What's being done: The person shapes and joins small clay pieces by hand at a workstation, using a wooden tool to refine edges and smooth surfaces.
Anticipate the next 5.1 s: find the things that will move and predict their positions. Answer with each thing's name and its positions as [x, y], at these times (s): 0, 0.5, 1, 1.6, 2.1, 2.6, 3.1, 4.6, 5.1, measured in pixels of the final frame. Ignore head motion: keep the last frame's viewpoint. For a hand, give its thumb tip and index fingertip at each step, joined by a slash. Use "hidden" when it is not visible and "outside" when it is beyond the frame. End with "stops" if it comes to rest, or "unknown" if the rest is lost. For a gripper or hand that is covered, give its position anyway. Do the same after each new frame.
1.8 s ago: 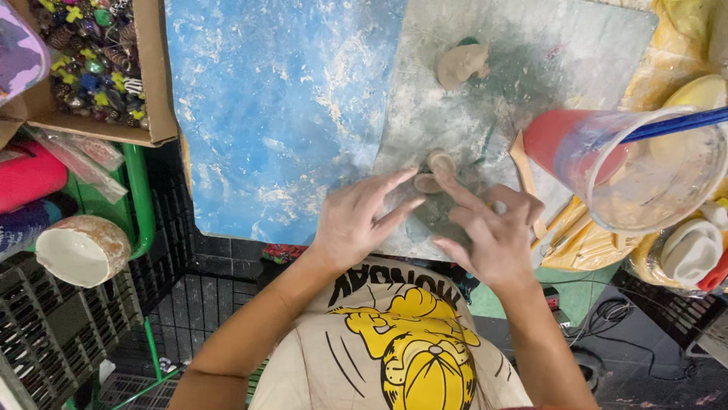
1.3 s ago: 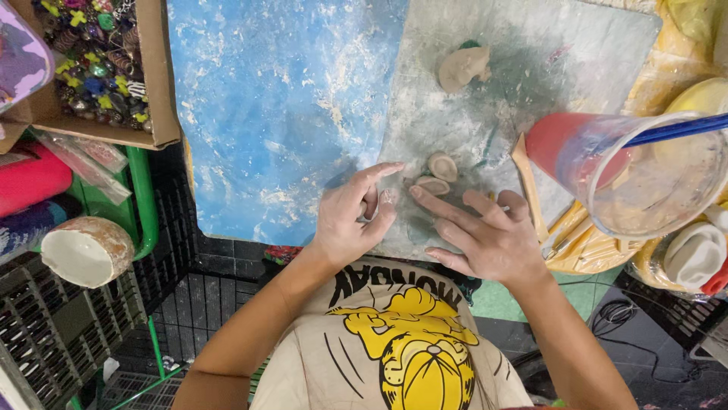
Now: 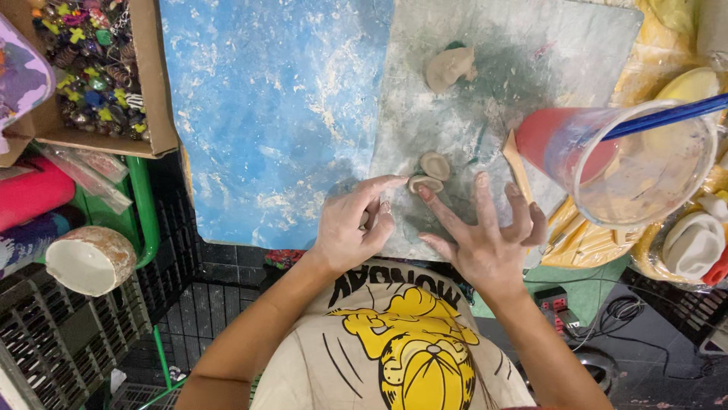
left hand: [386, 210]/[399, 175] [384, 209]/[399, 172] [384, 210]/[400, 172] [382, 212]/[400, 170] [382, 212]/[400, 172] [397, 209]/[410, 173] [390, 200]/[401, 170] [399, 234]/[402, 175] [396, 233]/[404, 175]
right hand: [419, 231]/[425, 191] [418, 232]/[434, 187] [422, 239]/[435, 191] [442, 232]/[417, 190] [433, 212]/[467, 203] [429, 201]/[475, 182] [437, 202]/[461, 188] [422, 222]/[428, 196] [409, 218]/[422, 190]

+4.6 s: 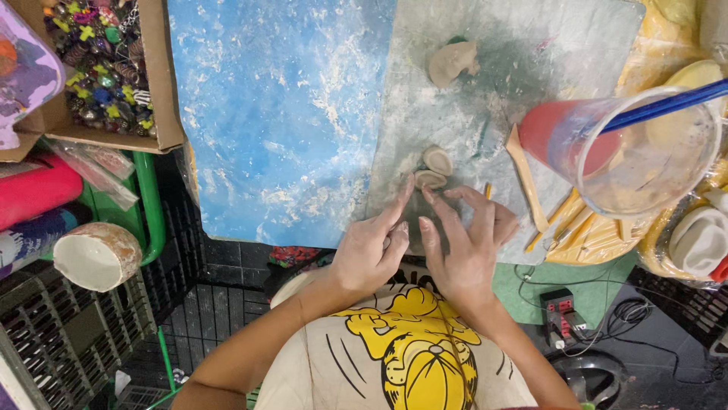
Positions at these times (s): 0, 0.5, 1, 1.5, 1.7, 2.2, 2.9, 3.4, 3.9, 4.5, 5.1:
left hand: [403, 231]/[407, 173] [400, 229]/[409, 172] [397, 233]/[406, 174] [399, 234]/[406, 174] [399, 233]/[407, 175] [402, 231]/[409, 173] [400, 231]/[408, 174] [374, 211]/[403, 178] [384, 208]/[401, 182] [392, 239]/[419, 194] [384, 225]/[427, 199]
right hand: [427, 219]/[433, 193] [414, 215]/[427, 187] [460, 189]/[457, 183] [437, 239]/[455, 213] [440, 237]/[457, 210] [449, 258]/[473, 229] [451, 249]/[471, 221] [484, 207]/[491, 214] [438, 237]/[465, 237] [448, 258]/[475, 235] [453, 256]/[474, 232]

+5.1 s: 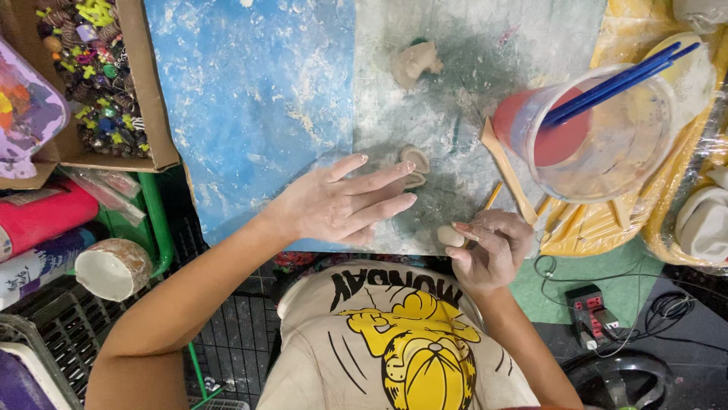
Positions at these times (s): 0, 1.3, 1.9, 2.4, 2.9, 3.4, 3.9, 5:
small clay ball: [450, 236] [453, 236] [453, 239] [457, 238] [462, 237] [467, 236] stops
left hand: [373, 224]/[410, 194] [360, 220]/[401, 189] [375, 217]/[407, 190] [579, 238]/[643, 158] [562, 230]/[580, 159] [369, 250]/[400, 206] [354, 232]/[399, 195] [359, 234]/[396, 190]
right hand: [441, 250]/[462, 226] [446, 247]/[468, 225] [447, 252]/[470, 229] [453, 239]/[482, 211] [454, 237]/[484, 210] [464, 248]/[481, 225] stops

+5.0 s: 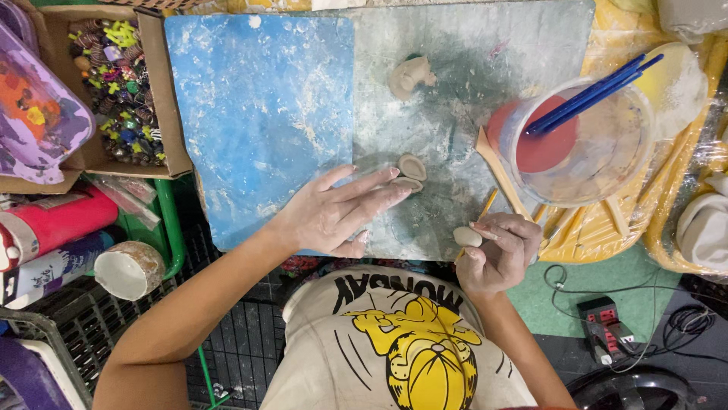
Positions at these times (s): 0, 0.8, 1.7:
left hand: [363, 235]/[397, 192] [376, 254]/[368, 186] [378, 248]/[378, 203]

